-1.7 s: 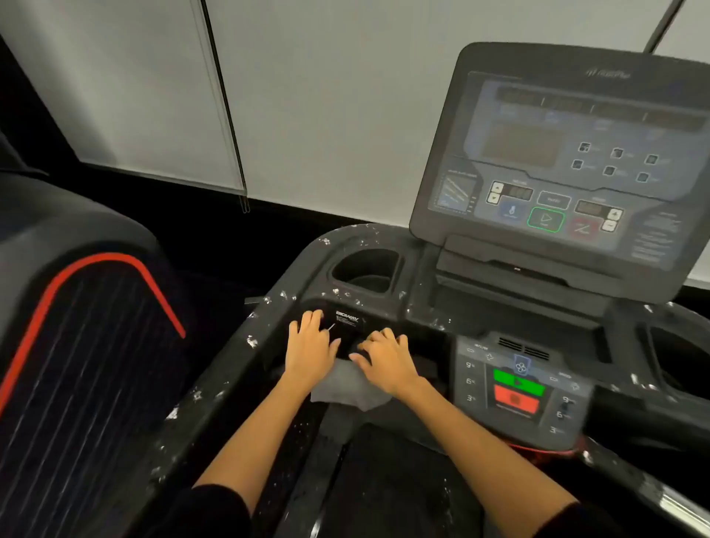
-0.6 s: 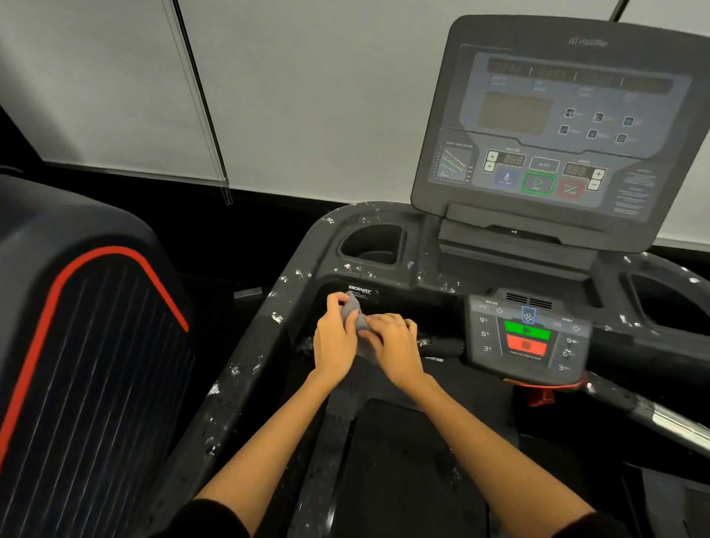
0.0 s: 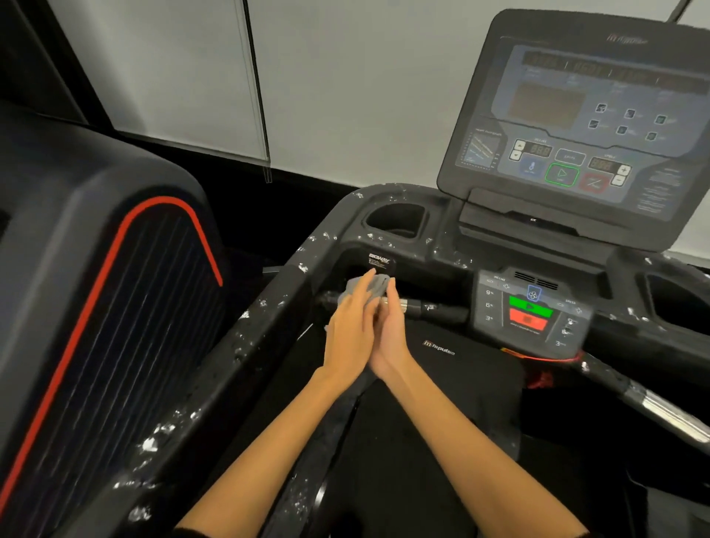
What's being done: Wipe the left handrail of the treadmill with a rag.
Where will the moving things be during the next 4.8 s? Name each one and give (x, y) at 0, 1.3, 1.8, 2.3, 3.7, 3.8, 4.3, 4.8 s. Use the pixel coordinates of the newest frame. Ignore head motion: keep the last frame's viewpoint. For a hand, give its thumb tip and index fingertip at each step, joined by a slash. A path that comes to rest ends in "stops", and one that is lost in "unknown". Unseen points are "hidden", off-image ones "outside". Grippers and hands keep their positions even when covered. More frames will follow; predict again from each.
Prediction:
gray cleaning rag: (371, 291) (220, 386) (201, 388) (163, 428) (185, 405) (184, 401) (148, 464) (201, 386)
left hand: (371, 298)/(372, 267) (91, 497)/(89, 478) (51, 517)/(69, 479) outside/(18, 481) (66, 515)/(91, 499) (64, 515)/(90, 500) (96, 500)/(104, 478) (127, 488)/(131, 452)
right hand: (387, 282)/(350, 291) (208, 401)/(218, 377) (166, 405)/(171, 389) (113, 452)/(124, 447) (162, 415)/(187, 382) (155, 414)/(173, 392) (140, 494)/(147, 455) (174, 388)/(184, 365)

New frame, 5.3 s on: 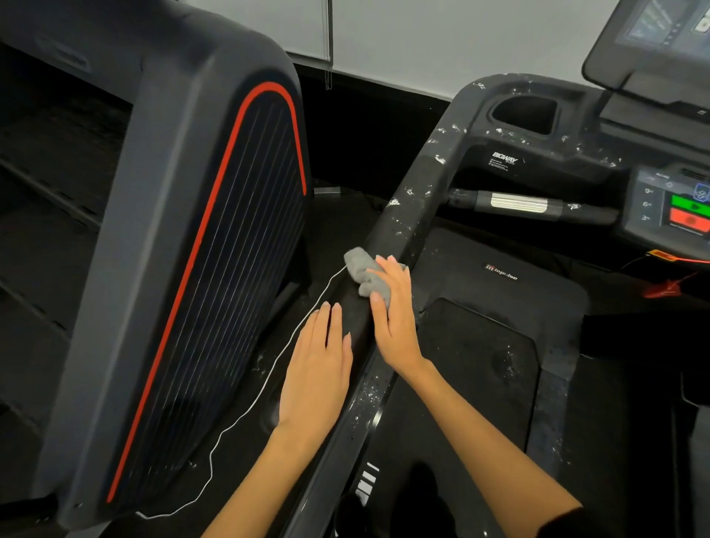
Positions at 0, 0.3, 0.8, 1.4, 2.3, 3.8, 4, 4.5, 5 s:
gray cleaning rag: (368, 275) (373, 257) (406, 270) (412, 231) (422, 210) (388, 214) (395, 203) (391, 246) (408, 208)
left hand: (346, 343)/(332, 313) (357, 305)/(341, 276) (361, 274)/(347, 252) (362, 266)/(349, 250) (372, 245)/(361, 257) (363, 250)/(359, 257) (364, 250)/(358, 254) (366, 251)/(356, 246) (379, 233)/(366, 233)
right hand: (375, 289)/(375, 263) (376, 272)/(381, 245) (399, 282)/(418, 271) (403, 250)/(423, 230) (421, 221)/(438, 209) (403, 216)/(390, 203) (391, 200)/(382, 203) (403, 264)/(389, 239) (423, 215)/(408, 194)

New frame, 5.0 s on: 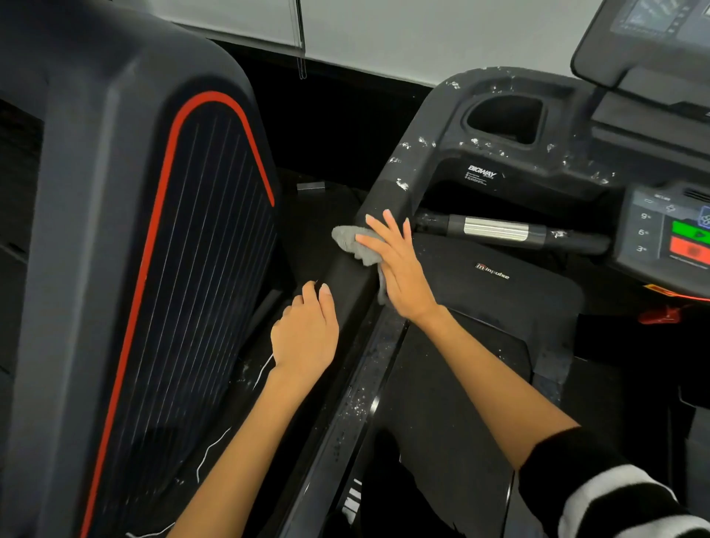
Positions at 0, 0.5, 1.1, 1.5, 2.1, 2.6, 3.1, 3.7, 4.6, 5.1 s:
gray cleaning rag: (364, 246) (353, 274) (381, 210) (432, 169) (386, 182) (386, 175) (388, 178) (382, 182) (385, 217) (385, 183)
left hand: (324, 287)/(313, 281) (329, 274)/(326, 281) (348, 245)/(333, 247) (346, 238)/(336, 244) (349, 229)/(348, 240) (350, 234)/(342, 232) (348, 235)/(340, 231) (349, 234)/(341, 231) (349, 234)/(341, 229) (349, 233)/(336, 218)
right hand: (382, 254)/(362, 231) (358, 298)/(353, 268) (393, 233)/(388, 201) (434, 180)/(444, 159) (365, 193)/(352, 192) (391, 182)/(383, 164) (383, 190)/(376, 171) (382, 190)/(377, 170) (391, 240)/(391, 209) (374, 178)/(372, 185)

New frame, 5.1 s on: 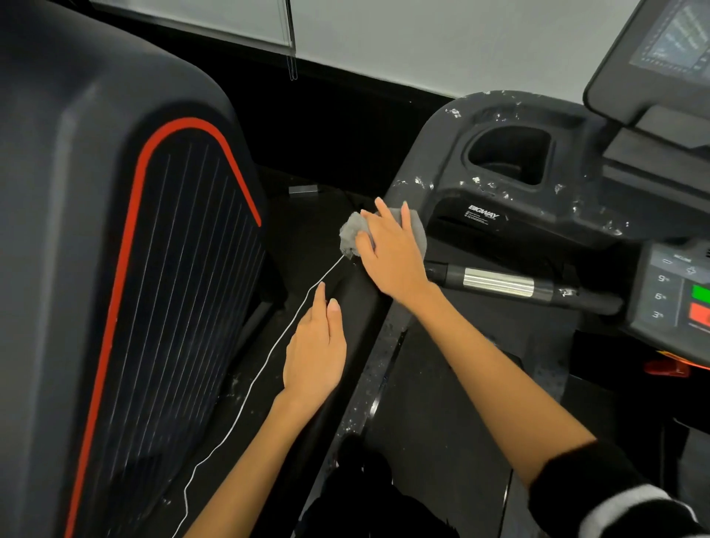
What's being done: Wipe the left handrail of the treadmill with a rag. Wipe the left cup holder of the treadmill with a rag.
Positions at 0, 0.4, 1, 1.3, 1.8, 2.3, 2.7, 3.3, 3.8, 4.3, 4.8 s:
gray cleaning rag: (377, 233) (365, 279) (376, 227) (360, 264) (365, 263) (396, 250) (445, 232) (408, 219) (414, 191) (434, 165) (420, 188)
left hand: (335, 301)/(321, 276) (303, 286)/(296, 261) (329, 308)/(332, 297) (324, 299)/(330, 291) (359, 273)/(361, 274) (367, 239)/(362, 231) (375, 214)/(365, 201) (420, 226)/(385, 195) (432, 202)/(391, 177) (443, 176)/(429, 153) (433, 200)/(414, 173)
right hand: (365, 230)/(363, 232) (315, 292)/(326, 306) (383, 213)/(382, 221) (361, 281)/(360, 254) (379, 272)/(370, 249) (398, 266)/(413, 248) (443, 245)/(446, 214) (436, 210)/(418, 192) (438, 240)/(431, 236) (432, 246)/(424, 242) (432, 246)/(426, 241)

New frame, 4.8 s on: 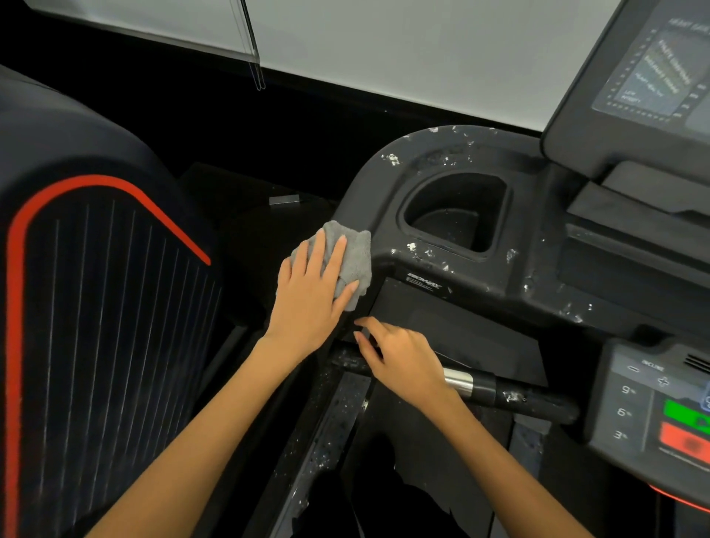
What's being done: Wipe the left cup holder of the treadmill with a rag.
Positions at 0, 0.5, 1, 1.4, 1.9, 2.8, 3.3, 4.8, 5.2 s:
gray cleaning rag: (339, 262) (369, 216) (334, 264) (329, 273) (364, 222) (456, 253) (389, 240) (442, 250) (423, 244)
left hand: (352, 279)/(335, 241) (379, 234)/(373, 201) (324, 301)/(286, 242) (297, 284)/(278, 247) (354, 233)/(332, 199) (365, 233)/(360, 199) (360, 228)/(355, 197) (358, 230)/(353, 201) (357, 233)/(353, 203)
right hand: (355, 332)/(354, 319) (394, 263)/(396, 237) (299, 258)/(307, 222) (298, 298)/(289, 265) (346, 246)/(338, 216) (440, 282)/(454, 241) (410, 279)/(379, 242) (424, 271)/(418, 235) (407, 273)/(392, 233)

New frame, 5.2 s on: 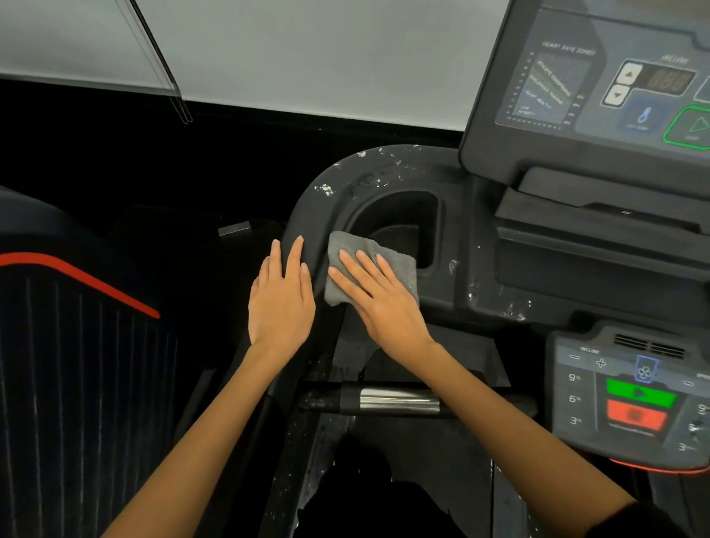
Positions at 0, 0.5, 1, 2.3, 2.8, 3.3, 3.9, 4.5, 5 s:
gray cleaning rag: (369, 270) (433, 278) (432, 235) (328, 167) (395, 159) (325, 171) (354, 175) (415, 159) (334, 169)
left hand: (302, 271)/(292, 240) (306, 264)/(279, 235) (313, 243)/(281, 222) (320, 204)/(295, 194) (333, 192)/(301, 184) (306, 188)/(286, 172) (300, 190)/(276, 166) (307, 198)/(296, 189) (304, 207)/(290, 191)
right hand: (359, 299)/(337, 264) (415, 301)/(432, 263) (418, 246)/(440, 218) (328, 159)/(335, 166) (390, 165)/(384, 140) (310, 175)/(319, 166) (348, 190)/(333, 163) (396, 166)/(403, 135) (320, 180)/(323, 160)

